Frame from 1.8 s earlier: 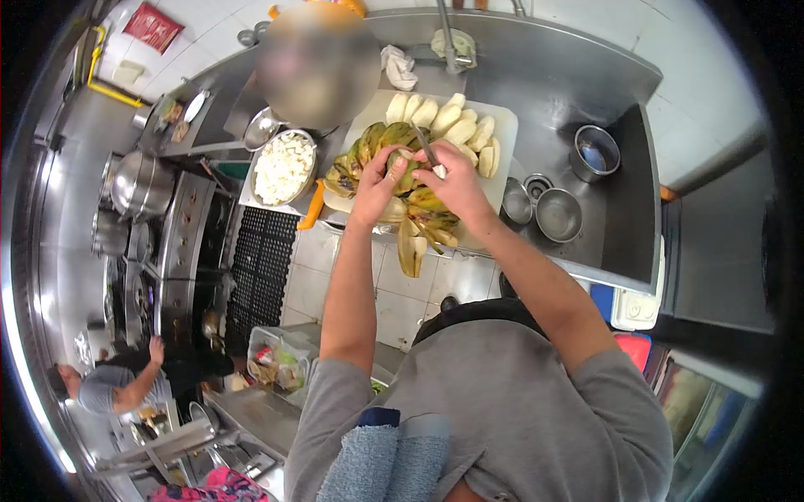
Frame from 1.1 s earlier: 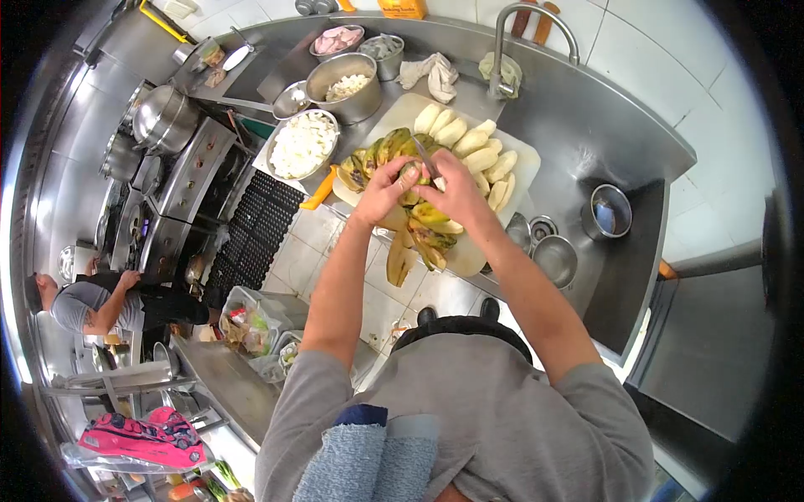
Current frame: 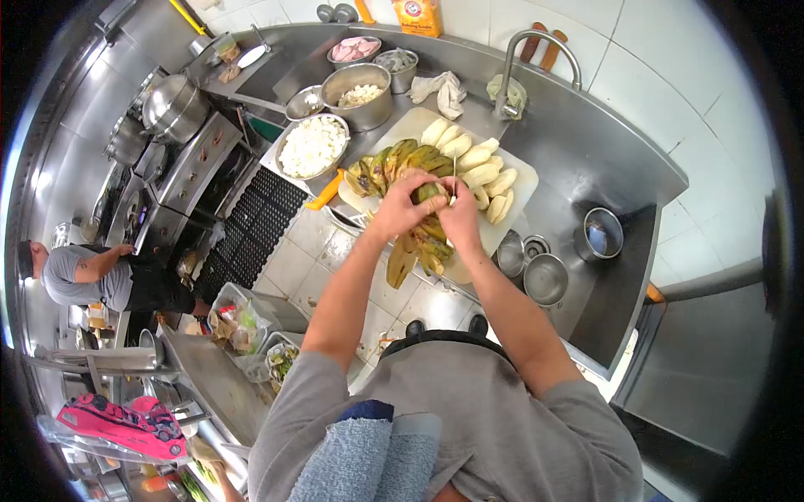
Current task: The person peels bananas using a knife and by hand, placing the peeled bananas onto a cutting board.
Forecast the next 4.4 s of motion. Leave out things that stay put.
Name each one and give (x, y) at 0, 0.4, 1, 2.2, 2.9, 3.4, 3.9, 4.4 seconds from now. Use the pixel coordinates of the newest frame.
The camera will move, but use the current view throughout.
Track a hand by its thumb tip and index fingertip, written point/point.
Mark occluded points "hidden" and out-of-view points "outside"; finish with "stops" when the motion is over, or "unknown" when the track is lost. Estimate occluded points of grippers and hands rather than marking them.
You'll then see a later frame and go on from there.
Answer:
small paring knife: (454, 176) (440, 185) hidden (427, 184) (431, 195) (392, 187) (389, 176) (376, 181)
short green banana: (428, 195) (419, 204) (405, 223) (389, 209) (383, 209) (392, 202) (393, 192) (388, 199)
left hand: (444, 202)/(438, 185) (429, 203)/(409, 190) (413, 222)/(402, 208) (379, 221)/(366, 198) (369, 220)/(357, 200) (391, 218)/(365, 184) (391, 200)/(369, 172) (385, 211)/(370, 186)
right hand: (436, 195)/(439, 184) (424, 201)/(427, 189) (428, 193)/(428, 183) (435, 201)/(440, 195) (426, 211)/(441, 210) (389, 200)/(382, 184) (392, 181)/(386, 172) (387, 189)/(380, 181)

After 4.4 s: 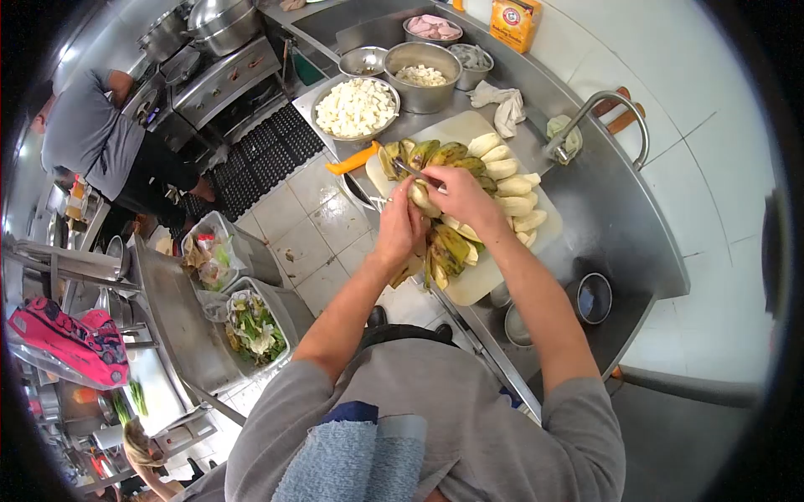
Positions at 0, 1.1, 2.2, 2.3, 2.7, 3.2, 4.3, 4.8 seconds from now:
small paring knife: (418, 174) (423, 173) hidden hidden hidden hidden (454, 202) (453, 199)
short green banana: (422, 197) (413, 196) (403, 201) (407, 205) (406, 213) (415, 214) (436, 208) (444, 197)
strip of banana peel: hidden hidden (421, 176) (423, 173) (432, 174) (438, 175) (438, 175) hidden
left hand: (414, 207)/(409, 177) (423, 197)/(413, 182) (405, 202)/(402, 189) (403, 207)/(401, 193) (409, 220)/(407, 202) (406, 217)/(411, 198) (427, 208)/(436, 187) (438, 214)/(451, 187)
right hand: (427, 188)/(422, 175) (423, 187)/(422, 175) (416, 182)/(420, 174) (417, 181)/(422, 172) (423, 183)/(434, 174) (429, 219)/(432, 196) (450, 217)/(453, 193) (453, 212)/(456, 187)

